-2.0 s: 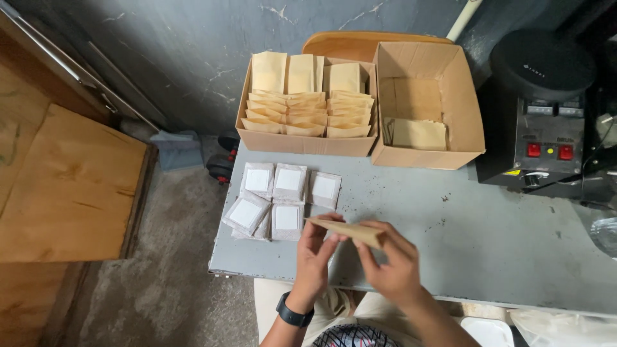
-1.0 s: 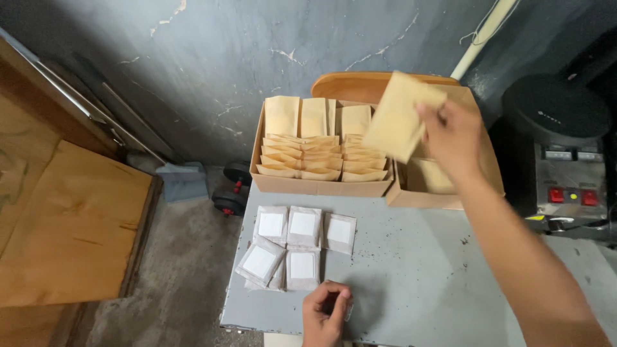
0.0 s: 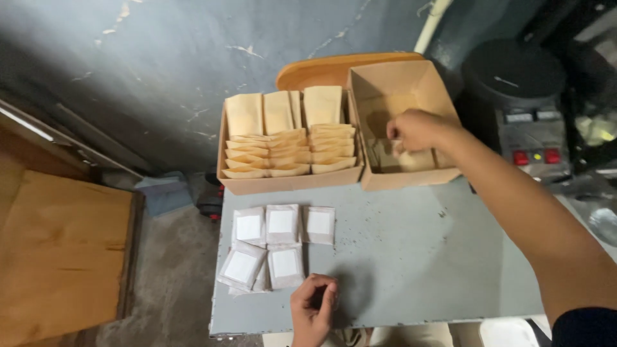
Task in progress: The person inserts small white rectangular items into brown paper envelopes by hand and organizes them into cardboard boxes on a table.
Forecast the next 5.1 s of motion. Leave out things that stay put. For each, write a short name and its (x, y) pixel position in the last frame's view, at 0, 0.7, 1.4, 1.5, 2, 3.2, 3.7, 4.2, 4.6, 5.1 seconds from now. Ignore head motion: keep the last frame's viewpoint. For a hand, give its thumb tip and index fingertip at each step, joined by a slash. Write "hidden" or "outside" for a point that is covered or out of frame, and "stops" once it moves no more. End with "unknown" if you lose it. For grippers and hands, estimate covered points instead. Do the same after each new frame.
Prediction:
brown paper envelope: (416, 160) (400, 155) (416, 160) (415, 197) (397, 235) (365, 271) (356, 259) (315, 288) (287, 295) (255, 304)
left hand: (332, 284)/(337, 289) (335, 288)/(339, 294) (338, 280)/(343, 283) (362, 270)/(365, 269) (359, 249)/(364, 253) (364, 270)/(365, 273) (364, 271)/(365, 270) (303, 268)/(291, 243) (280, 269)/(270, 247) (245, 283)/(234, 261)
right hand: (399, 152)/(392, 141) (403, 169)/(394, 151) (431, 159)/(426, 157) (424, 198)/(411, 193) (411, 231)/(400, 238) (379, 257)/(380, 254) (365, 267)/(365, 259) (338, 300)/(340, 298) (319, 322)/(309, 311) (319, 245)/(315, 224)

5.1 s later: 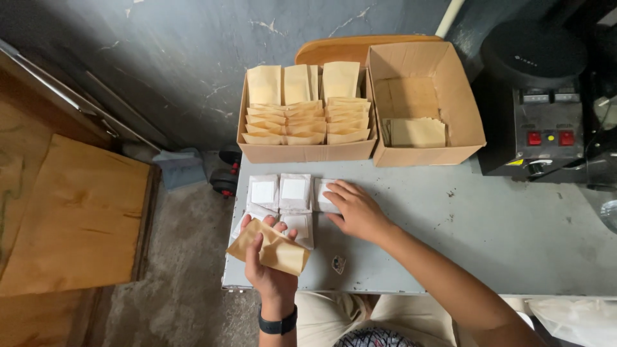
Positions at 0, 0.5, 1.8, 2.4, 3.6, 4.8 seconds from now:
brown paper envelope: (268, 247) (277, 227) (316, 217) (314, 218) (318, 219) (325, 229)
white rectangular sachet: (328, 195) (347, 197) (362, 229) (363, 231) (367, 232) (365, 241)
left hand: (258, 235)/(248, 217) (265, 217)/(254, 197) (309, 216)/(285, 177) (309, 216)/(286, 180) (320, 217)/(293, 181) (338, 227)/(303, 189)
right hand: (327, 215)/(325, 195) (365, 195)/(361, 193) (363, 234)/(364, 216) (359, 235)/(364, 220) (359, 236)/(368, 223) (361, 235)/(351, 243)

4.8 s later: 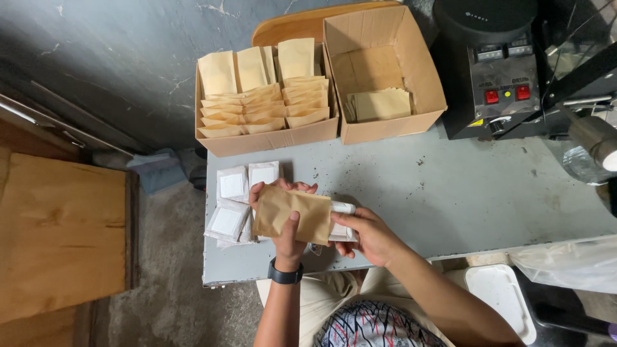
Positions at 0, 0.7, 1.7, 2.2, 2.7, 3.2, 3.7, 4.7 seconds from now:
brown paper envelope: (292, 215) (298, 212) (321, 218) (330, 209) (331, 188) (317, 26) (287, 55) (295, 59)
white rectangular sachet: (336, 221) (327, 238) hidden hidden hidden hidden hidden hidden
left hand: (304, 212)/(266, 178) (285, 197)/(278, 182) (311, 206)/(315, 188) (303, 209)/(318, 192) (320, 205)/(318, 205) (338, 226)/(335, 222) (339, 230)/(338, 233) (342, 225)/(344, 229)
right hand: (333, 216)/(325, 225) (343, 226)/(319, 218) (346, 233)/(352, 241) (346, 223)/(344, 225) (346, 195)/(346, 183) (332, 18)/(343, 6) (292, 57)/(298, 29) (389, 122)/(379, 93)

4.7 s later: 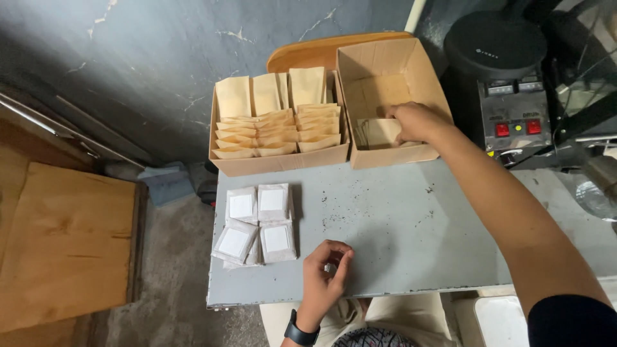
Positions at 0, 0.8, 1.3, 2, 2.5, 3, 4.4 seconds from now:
brown paper envelope: (383, 132) (381, 160) (349, 214) (342, 215) (342, 231) (342, 236) (198, 313)
left hand: (350, 252)/(352, 256) (346, 218)/(346, 220) (339, 218)/(343, 217) (352, 231)/(353, 234) (357, 245)/(356, 253) (335, 252)/(325, 229) (191, 304)/(163, 284)
right hand: (398, 147)/(388, 118) (400, 164)/(388, 160) (375, 207)/(363, 209) (360, 244)/(360, 224) (361, 249)/(368, 248) (362, 252)/(360, 257) (233, 254)/(245, 224)

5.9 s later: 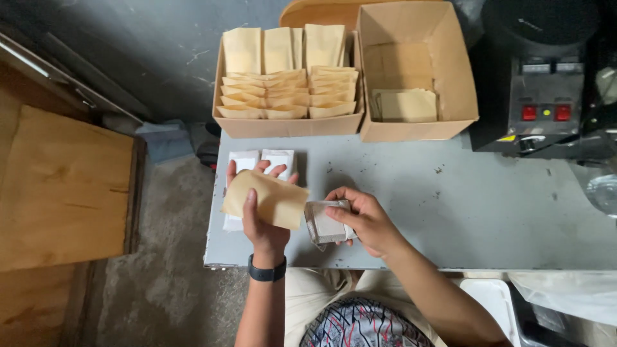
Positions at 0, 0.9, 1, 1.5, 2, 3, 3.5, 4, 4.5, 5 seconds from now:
brown paper envelope: (265, 200) (304, 206) (305, 208) (315, 208) (305, 203) (316, 212) (321, 216) (330, 223) stops
white rectangular sachet: (329, 221) (359, 220) (358, 220) (364, 211) (337, 236) hidden hidden hidden hidden hidden
left hand: (249, 191)/(232, 163) (306, 202)/(273, 165) (309, 204)/(272, 168) (327, 210)/(274, 174) (300, 189)/(297, 171) (321, 205)/(298, 178) (327, 212)/(306, 181) (322, 206)/(307, 178) (326, 210)/(318, 190) (323, 209)/(317, 190)
right hand: (326, 211)/(325, 204) (355, 209)/(355, 201) (354, 211)/(354, 203) (347, 218)/(351, 218) (350, 224)/(334, 219) (345, 246)/(345, 237) (353, 239)/(355, 247) (359, 238)/(354, 242) (363, 242)/(364, 251) (357, 240)/(360, 246)

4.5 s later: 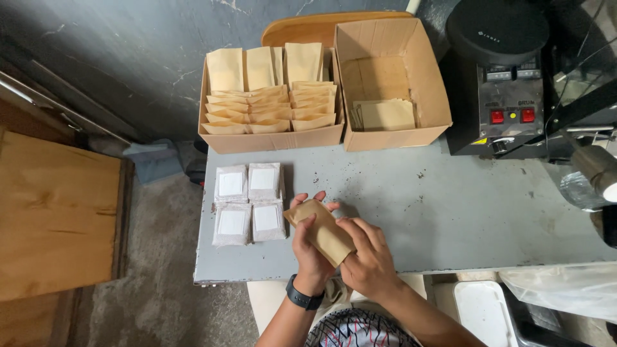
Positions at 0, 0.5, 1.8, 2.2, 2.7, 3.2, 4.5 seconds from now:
brown paper envelope: (320, 232) (320, 231) (343, 220) (344, 217) (336, 229) (326, 224) (329, 202)
left hand: (313, 218)/(305, 199) (310, 217)/(304, 199) (304, 217)/(323, 218) (337, 233)/(331, 229) (333, 225)/(333, 230) (330, 219)/(327, 215) (328, 196)/(324, 211)
right hand: (351, 248)/(353, 257) (345, 246)/(349, 252) (359, 225)/(367, 215) (358, 225)/(366, 198) (352, 224)/(348, 230) (339, 226)/(341, 231) (340, 209)/(351, 218)

